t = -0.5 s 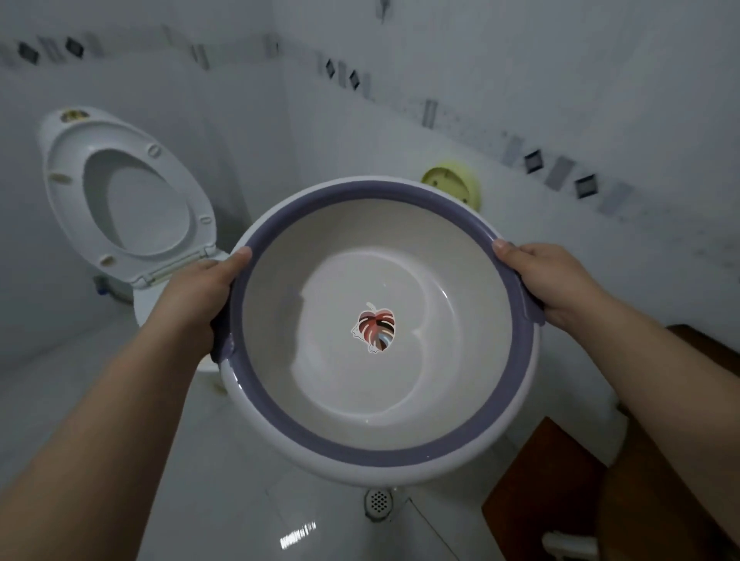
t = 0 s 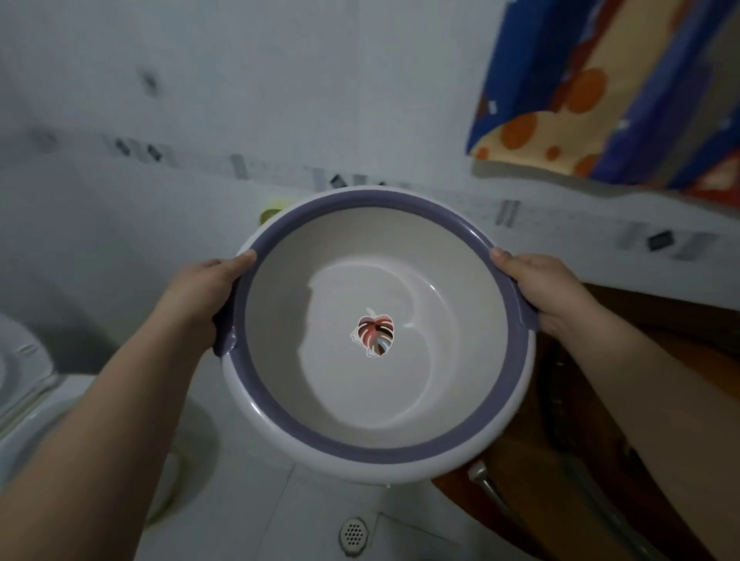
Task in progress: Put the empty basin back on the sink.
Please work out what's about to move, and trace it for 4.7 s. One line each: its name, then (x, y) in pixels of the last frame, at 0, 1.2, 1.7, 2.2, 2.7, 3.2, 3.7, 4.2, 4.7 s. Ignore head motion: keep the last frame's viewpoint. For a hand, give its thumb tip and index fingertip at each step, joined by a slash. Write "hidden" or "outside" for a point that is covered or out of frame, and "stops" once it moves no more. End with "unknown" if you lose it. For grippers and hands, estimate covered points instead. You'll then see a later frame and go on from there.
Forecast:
white plastic basin with purple rim: (377, 333) (679, 437) (685, 454) (709, 457) (698, 453) (689, 454) stops
left hand: (253, 251)/(253, 272) (580, 317)/(560, 334) (594, 334)/(586, 351) (611, 359)/(605, 370) (603, 360)/(600, 364) (592, 363)/(583, 348) (572, 381)/(562, 357) (573, 386)/(571, 350) (571, 394)/(563, 357)
right hand: (488, 248)/(490, 273) outside outside outside outside outside outside outside outside

